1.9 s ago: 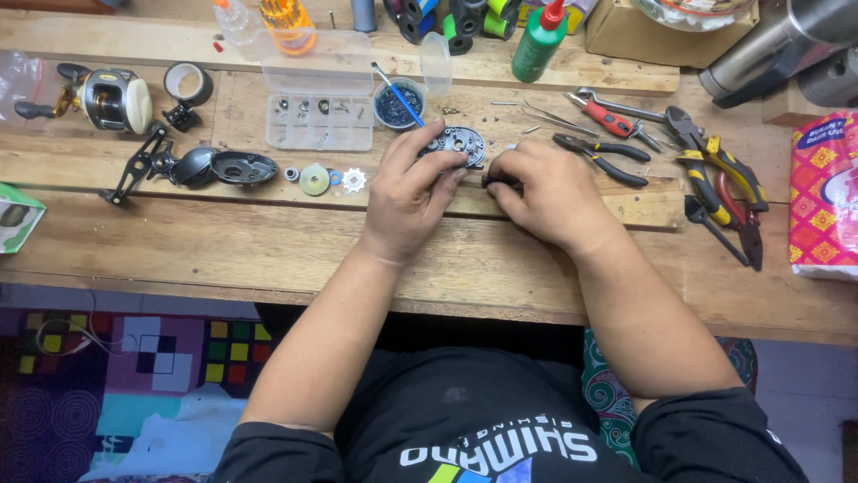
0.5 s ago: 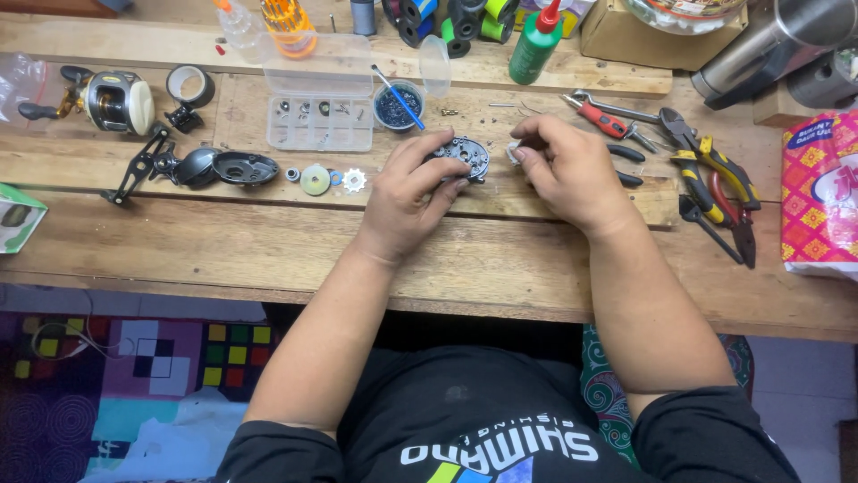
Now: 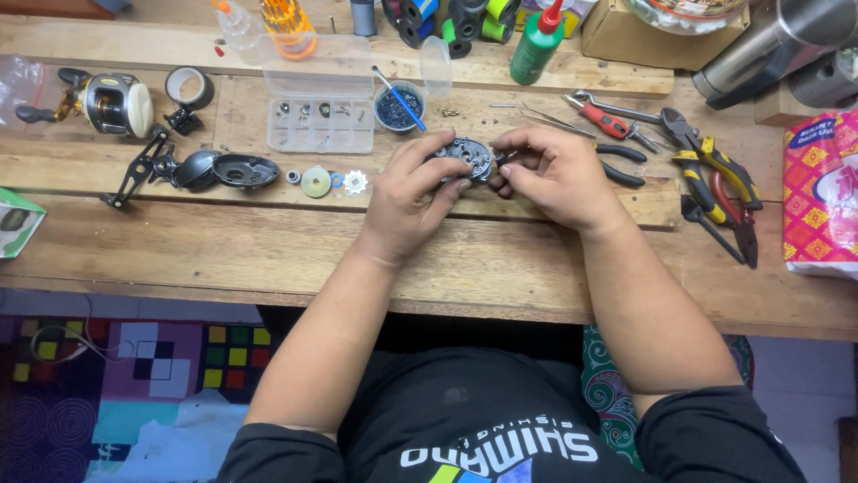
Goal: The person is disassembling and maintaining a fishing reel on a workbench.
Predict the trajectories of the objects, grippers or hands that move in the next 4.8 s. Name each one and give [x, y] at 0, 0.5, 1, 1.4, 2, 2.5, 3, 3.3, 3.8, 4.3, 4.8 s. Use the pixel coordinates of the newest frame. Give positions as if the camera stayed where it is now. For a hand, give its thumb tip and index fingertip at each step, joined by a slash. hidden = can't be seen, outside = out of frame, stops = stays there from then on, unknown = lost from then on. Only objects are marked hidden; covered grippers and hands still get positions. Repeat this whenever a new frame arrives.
right hand: [504, 169]/[494, 146] [494, 173]/[500, 130] [492, 172]/[490, 134] [491, 176]/[485, 140] [498, 177]/[484, 134] [503, 180]/[493, 132] [500, 178]/[487, 134] [499, 178]/[488, 132] [501, 179]/[489, 130] [499, 179]/[487, 129] [497, 179]/[489, 120]

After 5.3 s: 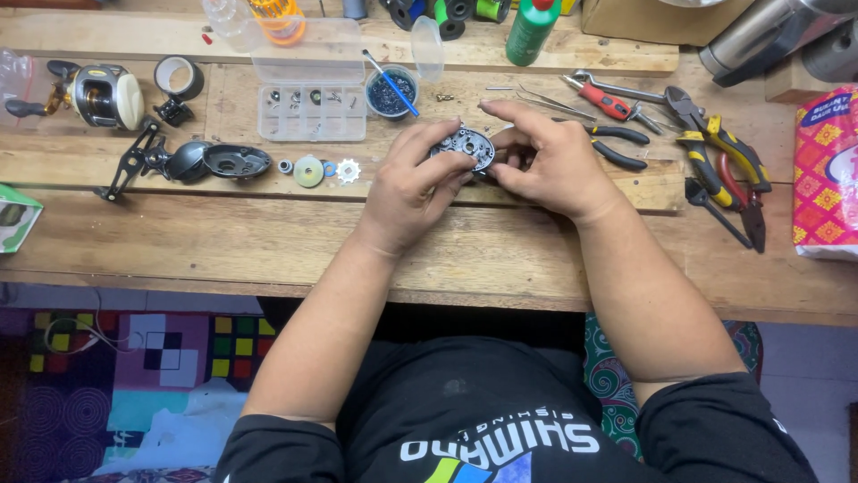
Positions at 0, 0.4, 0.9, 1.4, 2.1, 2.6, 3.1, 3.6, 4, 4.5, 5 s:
white plastic cam ring: hidden [514, 136] [519, 124] [493, 128] [484, 136] [479, 141] stops
right hand: [496, 171]/[484, 110] [541, 129]/[534, 98] [529, 125]/[523, 117] [497, 120]/[494, 116] [486, 131]/[482, 123] [481, 121]/[470, 119] [483, 128]/[470, 127] [484, 127]/[471, 125] [486, 127]/[476, 125] [482, 130]/[472, 125] [487, 150]/[483, 127]

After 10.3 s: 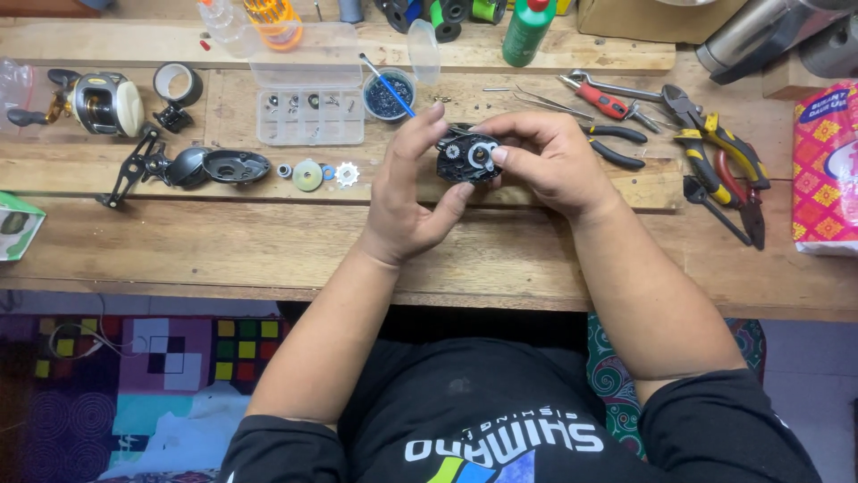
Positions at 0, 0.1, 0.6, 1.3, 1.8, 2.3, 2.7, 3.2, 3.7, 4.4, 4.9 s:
black fishing reel frame: [468, 156] [466, 158] [456, 156] [455, 153] [452, 152] [449, 145] [450, 147] [450, 154] stops
white plastic cam ring: [481, 156] [480, 157] [464, 155] [464, 151] [460, 146] [453, 142] [456, 144] [459, 149] stops
left hand: [470, 182]/[444, 121] [460, 179]/[431, 105] [453, 164]/[452, 116] [462, 164]/[468, 136] [458, 159]/[464, 128] [445, 154]/[454, 131] [448, 155]/[459, 132] [456, 164]/[457, 135] [459, 163]/[457, 137] [461, 168]/[460, 136] [462, 168]/[448, 108]
right hand: [486, 153]/[473, 132] [483, 156]/[472, 135] [485, 160]/[475, 137] [479, 160]/[474, 120] [479, 155]/[485, 132] [463, 158]/[471, 126] [466, 154]/[479, 137] [468, 160]/[476, 128] [463, 167]/[473, 129] [470, 165]/[475, 131] [468, 173]/[475, 135]

